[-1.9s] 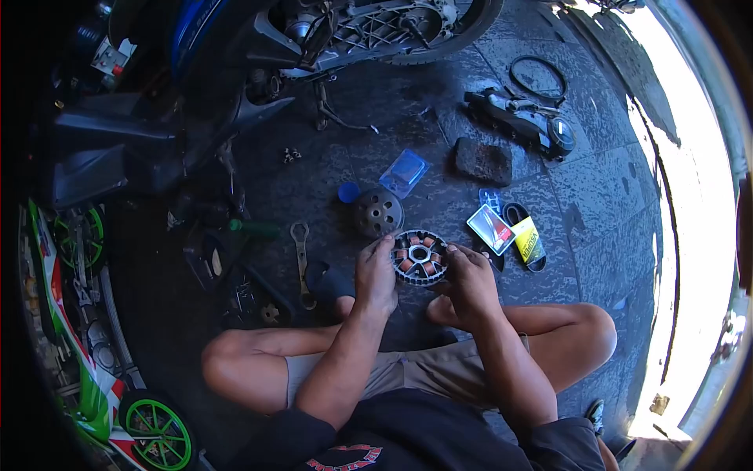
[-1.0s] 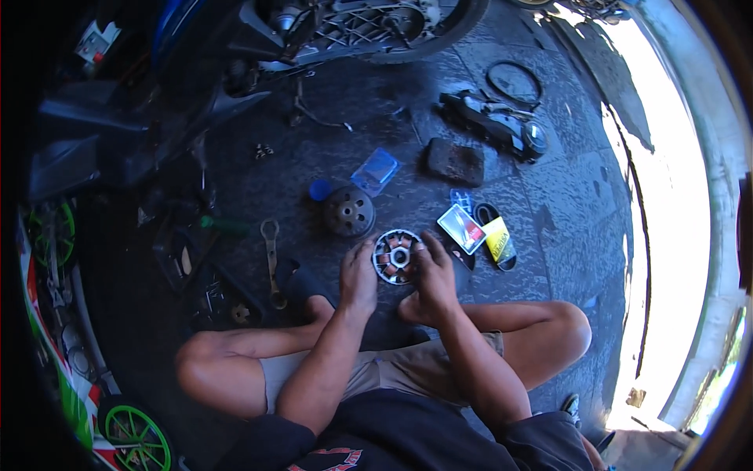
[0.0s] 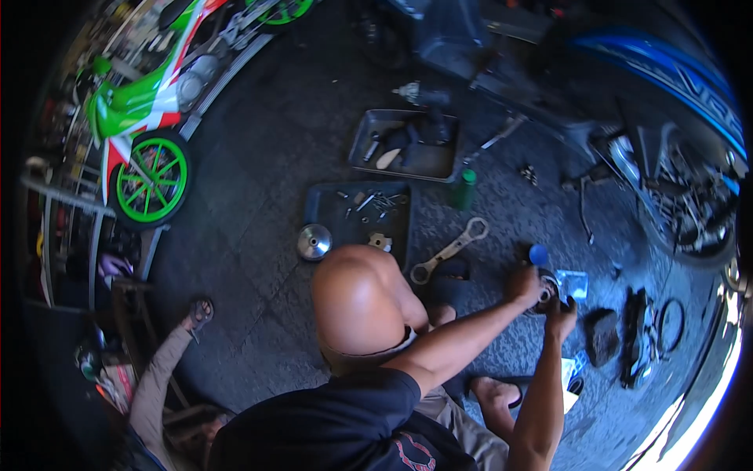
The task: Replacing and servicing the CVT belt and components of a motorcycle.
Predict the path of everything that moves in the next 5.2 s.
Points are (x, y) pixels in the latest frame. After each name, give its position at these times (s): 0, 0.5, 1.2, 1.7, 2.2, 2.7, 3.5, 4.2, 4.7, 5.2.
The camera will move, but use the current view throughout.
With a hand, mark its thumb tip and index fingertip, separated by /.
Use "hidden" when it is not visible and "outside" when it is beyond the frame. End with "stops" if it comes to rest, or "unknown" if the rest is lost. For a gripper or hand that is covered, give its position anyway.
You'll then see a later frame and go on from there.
silver variator ramp plate: (380, 243) (380, 243) (396, 236) (520, 306) (531, 318) (529, 333) (550, 295) stops
left hand: (541, 274)/(534, 273) (501, 71)/(479, 78) (399, 246)/(382, 220) (491, 317)/(535, 280) (506, 330)/(554, 294) (507, 338)/(558, 315) (520, 292)/(523, 284) (524, 293)/(524, 287) (491, 274)/(484, 274) (378, 58)/(326, 17)
right hand: (556, 297)/(568, 296) (616, 331)/(617, 329) (601, 344)/(606, 341) (504, 331)/(513, 312) (526, 347)/(545, 323) (524, 363)/(532, 341) (537, 317)/(546, 309) (536, 318)/(548, 304) (561, 326)/(563, 320) (568, 322)/(575, 314)

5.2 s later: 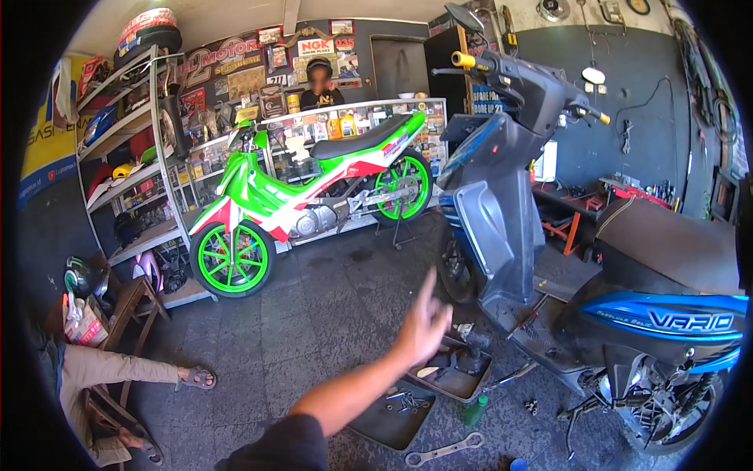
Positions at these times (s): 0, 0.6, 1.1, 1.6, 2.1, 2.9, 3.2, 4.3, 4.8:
small metal bushing: hidden hidden hidden hidden (369, 400) (423, 431) outside hidden hidden
left hand: (447, 311)/(429, 271) (578, 438)/(579, 429) (578, 456)/(560, 455) (513, 369)/(511, 371) (373, 401)/(371, 402) (427, 436)/(425, 425) outside/(499, 466) outside outside
right hand: outside outside outside outside outside outside outside (661, 432)/(657, 436) (651, 440)/(651, 433)

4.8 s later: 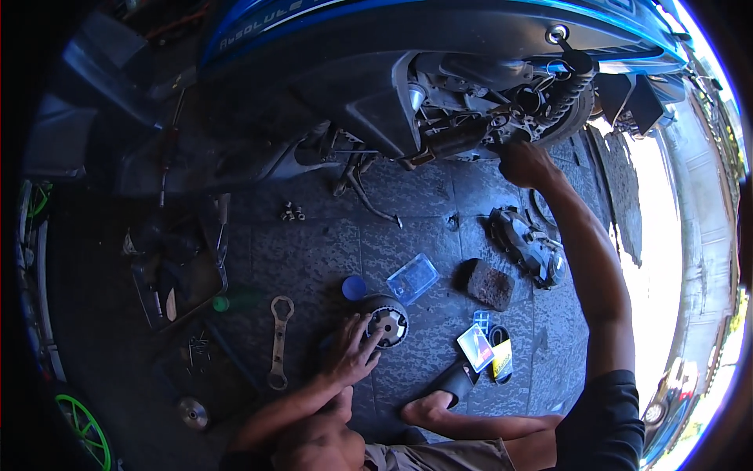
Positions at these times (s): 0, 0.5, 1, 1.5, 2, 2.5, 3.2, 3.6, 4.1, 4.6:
variator pulley with copper rollers: (387, 326) (392, 324) (389, 307) (380, 298) (381, 301) (378, 304) (378, 304) (383, 305) (386, 255) hidden
left hand: (378, 354)/(381, 325) (391, 346)/(397, 320) (396, 317)/(387, 296) (368, 290)/(365, 292) (378, 300)/(371, 300) (363, 289)/(367, 298) (366, 293)/(368, 299) (374, 299)/(372, 300) (379, 251)/(369, 251) (345, 148)/(338, 146)
right hand: (510, 161)/(498, 150) (490, 194)/(475, 184) (460, 319)/(452, 298) (395, 329)/(385, 303) (388, 335)/(379, 306) (403, 318)/(406, 285) (388, 310)/(398, 287) (387, 309)/(412, 279) (415, 238)/(402, 234) (404, 112)/(402, 108)

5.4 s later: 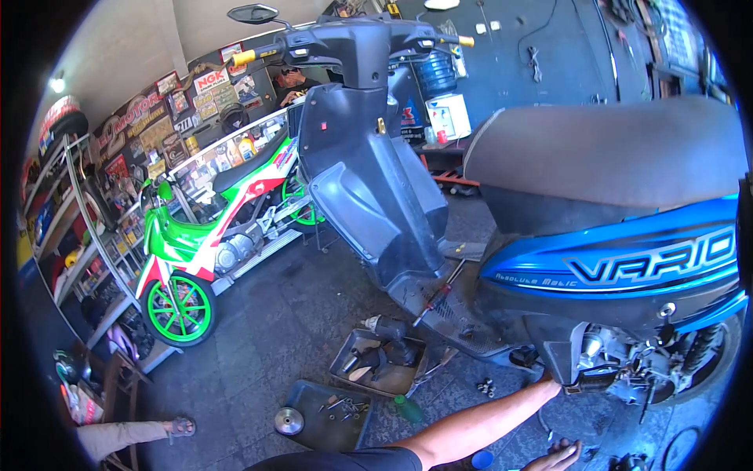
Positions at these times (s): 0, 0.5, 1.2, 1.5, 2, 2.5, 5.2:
left hand: (571, 354)/(575, 364) (505, 444)/(495, 445) (417, 447)/(415, 438) (418, 431)/(414, 425) (418, 392)/(411, 390) outside outside
right hand: (575, 445)/(577, 440) (523, 450)/(539, 430) outside/(501, 470) outside outside outside outside

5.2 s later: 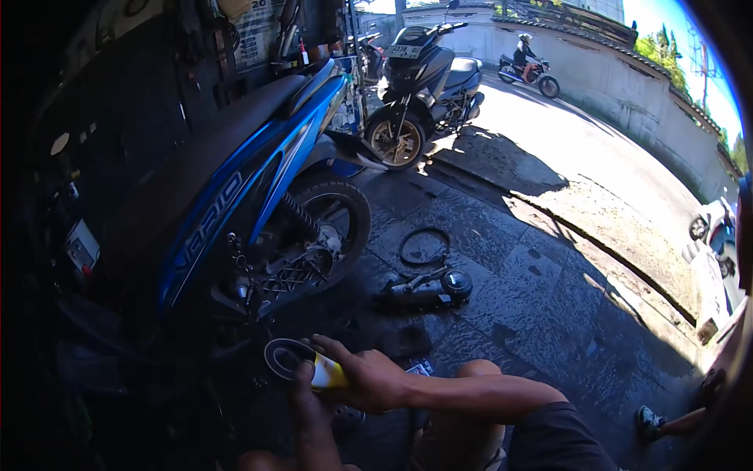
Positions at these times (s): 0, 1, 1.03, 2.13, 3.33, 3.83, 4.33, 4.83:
black toothed drive belt with white lettering: (306, 365) (245, 372) (249, 373) (296, 393) (319, 331) (300, 299) (286, 291) (284, 290)
yellow cardboard belt sleeve: (328, 373) (387, 445) stops
left hand: (299, 365)/(311, 347) (200, 367)/(206, 332) (204, 369)/(210, 333) (243, 380)/(240, 376) (280, 350)/(279, 349) (255, 322)/(250, 325) (243, 317)/(239, 318) (232, 314)/(231, 323)
right hand: (328, 397)/(321, 336) (350, 423)/(355, 394) (346, 406)/(349, 386) (338, 406)/(327, 371) (361, 292)/(366, 277) (340, 273)/(346, 257) (325, 268)/(338, 255) (318, 268)/(336, 255)

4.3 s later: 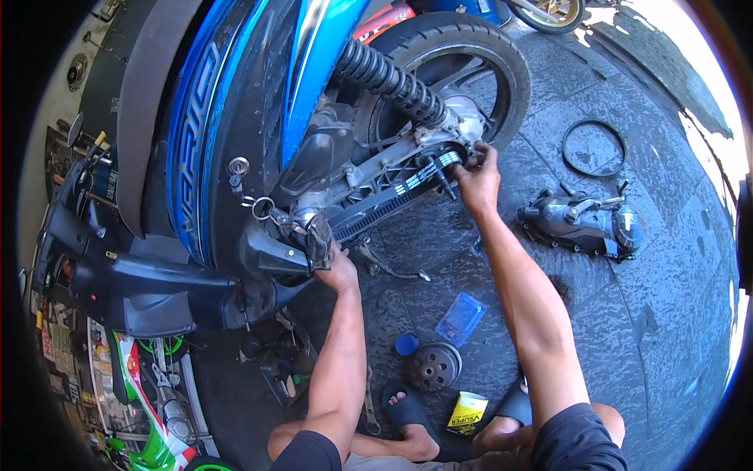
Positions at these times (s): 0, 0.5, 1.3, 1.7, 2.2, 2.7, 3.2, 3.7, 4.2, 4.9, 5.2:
silver conical drive face disc: (298, 467) (298, 467) (298, 467) (298, 467) (298, 467) (321, 461) (325, 459) (324, 392) (322, 380) (338, 342) (326, 302)
left hand: (329, 235)/(325, 233) (313, 230)/(317, 236) (314, 233)/(320, 240) (339, 287)/(341, 302) (290, 428)/(297, 434) (327, 452)/(322, 461) (324, 445)/(326, 452) (324, 373)/(334, 366) (310, 356)/(328, 344) (332, 321)/(343, 314) (327, 303)/(333, 294)
right hand: (455, 166)/(478, 148) (444, 166)/(475, 147) (472, 173)/(499, 159) (468, 264)/(488, 252) (481, 290)/(486, 280) (505, 276)/(506, 264) (462, 301)/(459, 293) (344, 333)/(348, 345) (353, 330)/(365, 309) (381, 327)/(389, 301) (361, 291)/(373, 279)

